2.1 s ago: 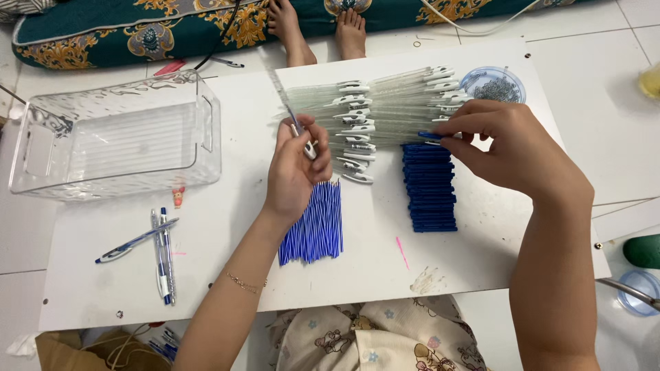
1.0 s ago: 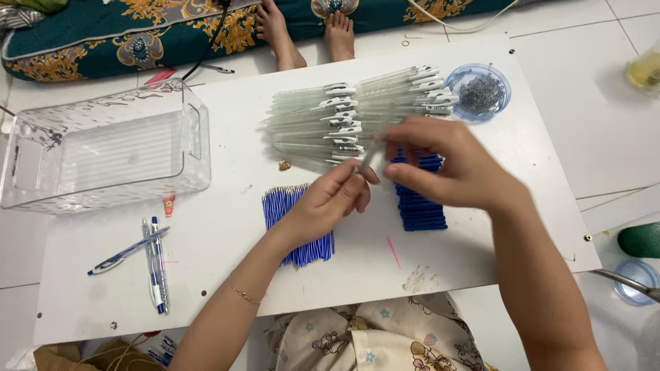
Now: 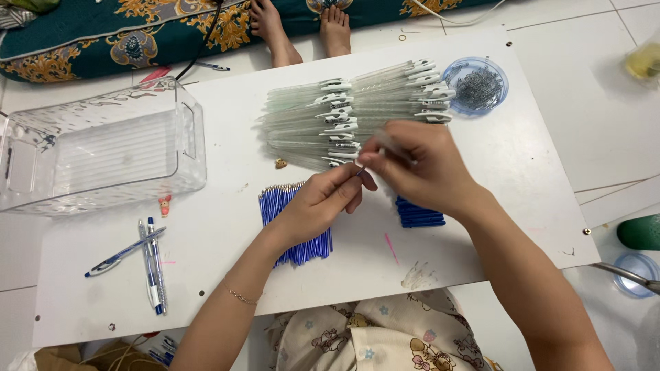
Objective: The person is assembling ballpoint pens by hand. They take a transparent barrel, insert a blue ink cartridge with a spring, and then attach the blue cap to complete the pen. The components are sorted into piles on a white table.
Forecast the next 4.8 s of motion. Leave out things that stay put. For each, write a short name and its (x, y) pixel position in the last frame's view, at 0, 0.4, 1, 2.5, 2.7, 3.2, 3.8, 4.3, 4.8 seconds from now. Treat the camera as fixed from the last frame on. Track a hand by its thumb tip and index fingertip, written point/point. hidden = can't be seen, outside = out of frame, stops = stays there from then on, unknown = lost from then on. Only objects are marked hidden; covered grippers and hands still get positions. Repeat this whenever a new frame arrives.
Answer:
clear pen barrel with white clip: (393, 147) (514, 51) (488, 52) (324, 87) hidden hidden hidden hidden hidden
clear pen barrel with white clip: (148, 267) (148, 267) (148, 267) (156, 264) (166, 260) (216, 232) (348, 149) (257, 134) (262, 142)
clear pen barrel with white clip: (158, 265) (158, 265) (158, 265) (160, 253) (171, 253) (180, 240) stops
blue ink cartridge: (359, 172) (303, 209) hidden hidden hidden hidden hidden hidden hidden
left hand: (357, 180)/(370, 191) (309, 202)/(304, 212) (290, 216)/(278, 231) (168, 268)/(154, 271) (179, 264)/(165, 268) (220, 232)/(219, 227) (345, 152)/(357, 154) (257, 127)/(263, 112) (283, 134)/(277, 134)
right hand: (361, 154)/(370, 165) (487, 63)/(495, 69) (489, 53)/(481, 30) (316, 64)/(317, 77) (319, 94)/(320, 106) (309, 197)/(297, 174) (379, 118)/(380, 127) (319, 164)/(318, 159) (331, 150)/(335, 162)

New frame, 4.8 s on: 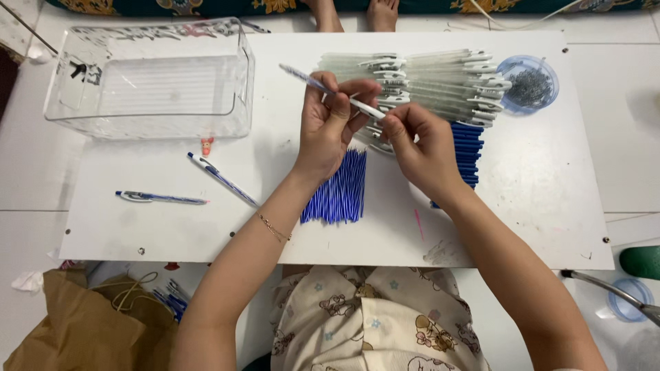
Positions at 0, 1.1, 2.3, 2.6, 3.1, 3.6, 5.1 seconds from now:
clear pen barrel with white clip: (335, 94) (312, 82) (314, 68) (328, 73) (397, 96) (520, 91) (474, 79)
blue pen cap: (386, 118) (383, 116) (457, 166) (457, 164) hidden hidden hidden
blue ink cartridge: hidden hidden hidden hidden hidden (399, 149) (317, 201)
left hand: (345, 95)/(338, 94) (307, 76)/(311, 71) (311, 73)/(338, 71) (328, 86)/(347, 92) (385, 129)/(410, 119) (405, 153)/(421, 165) (322, 192)/(318, 188)
right hand: (386, 119)/(385, 132) (401, 124)/(403, 125) (458, 171)/(456, 169) (465, 169)/(458, 166) (439, 137)/(431, 123) (551, 66)/(511, 90) (476, 78)/(470, 74)

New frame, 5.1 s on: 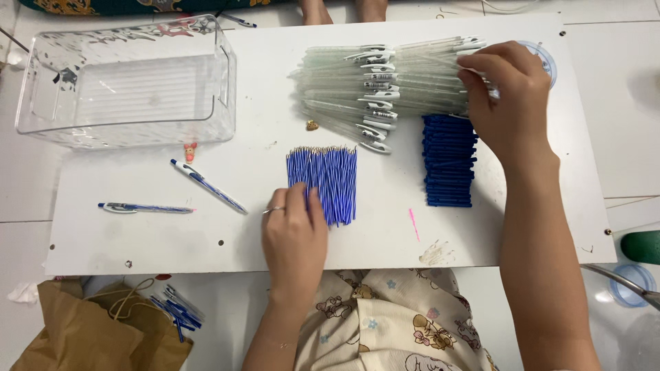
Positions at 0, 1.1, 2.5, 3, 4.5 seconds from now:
clear pen barrel with white clip: (464, 68) (453, 54) hidden hidden hidden
clear pen barrel with white clip: (209, 187) (212, 198) (403, 119) (385, 136) (369, 126)
blue pen cap: hidden hidden hidden (405, 121) (461, 124)
left hand: (311, 192)/(307, 188) (223, 217)/(213, 210) (392, 126)/(398, 110) (377, 142)/(392, 139) (342, 106)/(352, 88)
right hand: (468, 66)/(461, 61) (458, 56)/(445, 56) (434, 98)/(433, 108) (408, 106)/(410, 118) (476, 134)/(464, 123)

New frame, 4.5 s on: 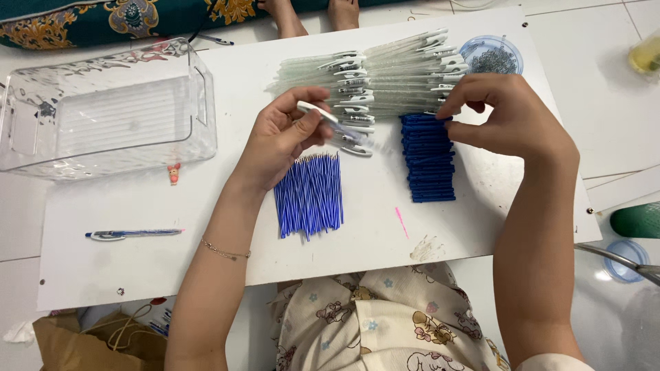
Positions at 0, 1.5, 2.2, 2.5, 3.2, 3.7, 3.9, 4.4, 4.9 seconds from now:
clear pen barrel with white clip: (345, 131) (481, 61) (504, 53) (467, 52) (505, 39) (333, 97) (325, 97) hidden hidden
clear pen barrel with white clip: (134, 234) (134, 234) (134, 234) (134, 234) (134, 234) (134, 234) (131, 235) (200, 171) (304, 74)
blue ink cartridge: hidden (368, 143) (371, 148) (369, 147) (268, 201) hidden hidden hidden hidden
left hand: (319, 114)/(327, 95) (361, 151)/(374, 156) (363, 155)/(378, 162) (363, 152)/(376, 158) (282, 202)/(281, 215) (221, 235)/(217, 215) (183, 250)/(181, 215) (179, 216)/(181, 208) (253, 56)/(243, 42)
right hand: (453, 128)/(439, 119) (471, 69)/(456, 61) (499, 59)/(481, 52) (430, 90)/(424, 83) (508, 38)/(503, 33) (336, 92)/(335, 94) (329, 93)/(328, 93) (322, 103)/(315, 89) (368, 93)/(347, 116)

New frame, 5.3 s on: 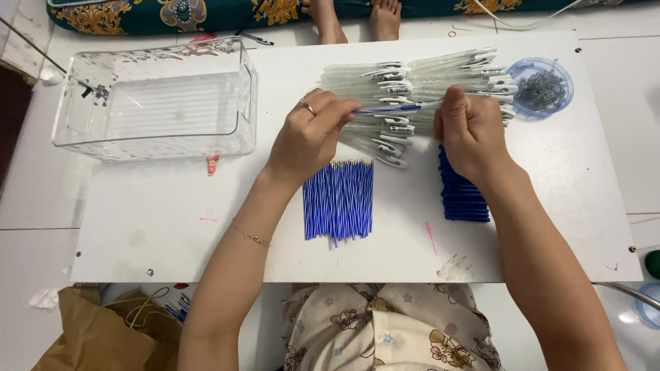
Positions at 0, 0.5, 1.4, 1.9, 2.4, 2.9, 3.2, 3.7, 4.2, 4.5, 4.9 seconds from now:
clear pen barrel with white clip: (376, 110) (379, 129) hidden hidden (387, 149) (533, 69) (515, 64) (572, 50) (553, 44) (464, 82) (463, 72)
blue pen cap: (410, 107) (401, 126) (484, 165) (475, 166) hidden hidden hidden hidden hidden hidden hidden
blue ink cartridge: hidden hidden hidden hidden hidden (407, 161) (404, 156) (314, 186) hidden hidden hidden
left hand: (354, 111)/(363, 104) (382, 136)/(392, 110) (339, 122)/(368, 112) (347, 121)/(371, 109) (350, 112)/(351, 102) (399, 160)/(422, 164) (399, 156)/(419, 160) (322, 190)/(320, 195) (322, 201)/(307, 209) (344, 209)/(308, 193) (342, 207)/(309, 193)
right hand: (456, 85)/(434, 142) (412, 109)/(411, 139) (480, 174)/(473, 165) (476, 172)/(469, 163) (379, 163)/(380, 129) (543, 52)/(514, 71) (481, 84)/(485, 88) (544, 52)/(543, 62) (554, 55)/(548, 31) (464, 89)/(455, 84) (476, 76)/(460, 79)

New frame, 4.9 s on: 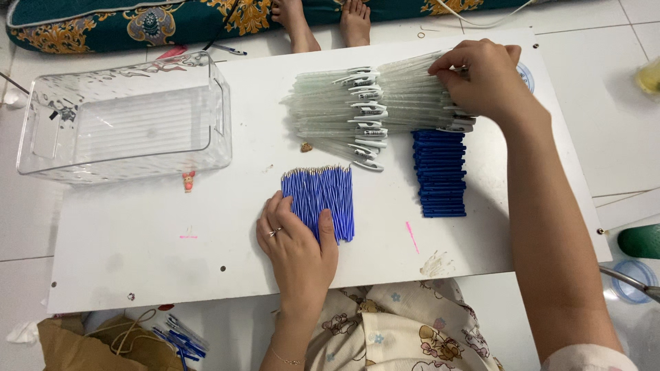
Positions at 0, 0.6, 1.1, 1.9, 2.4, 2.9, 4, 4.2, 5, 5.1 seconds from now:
left hand: (325, 211)/(291, 200) (319, 212)/(289, 201) (310, 213)/(286, 199) (277, 109)/(277, 118) (300, 127)/(297, 134) (308, 129)/(306, 134) (297, 179)/(335, 181) (300, 181)/(339, 187) (310, 184)/(327, 191) (311, 186)/(331, 188)
right hand: (445, 73)/(430, 77) (448, 68)/(429, 70) (535, 64)/(517, 50) (486, 76)/(488, 61) (493, 86)/(497, 62) (504, 72)/(501, 62) (513, 75)/(504, 67) (507, 85)/(501, 61) (509, 82)/(503, 72) (511, 80)/(506, 70)

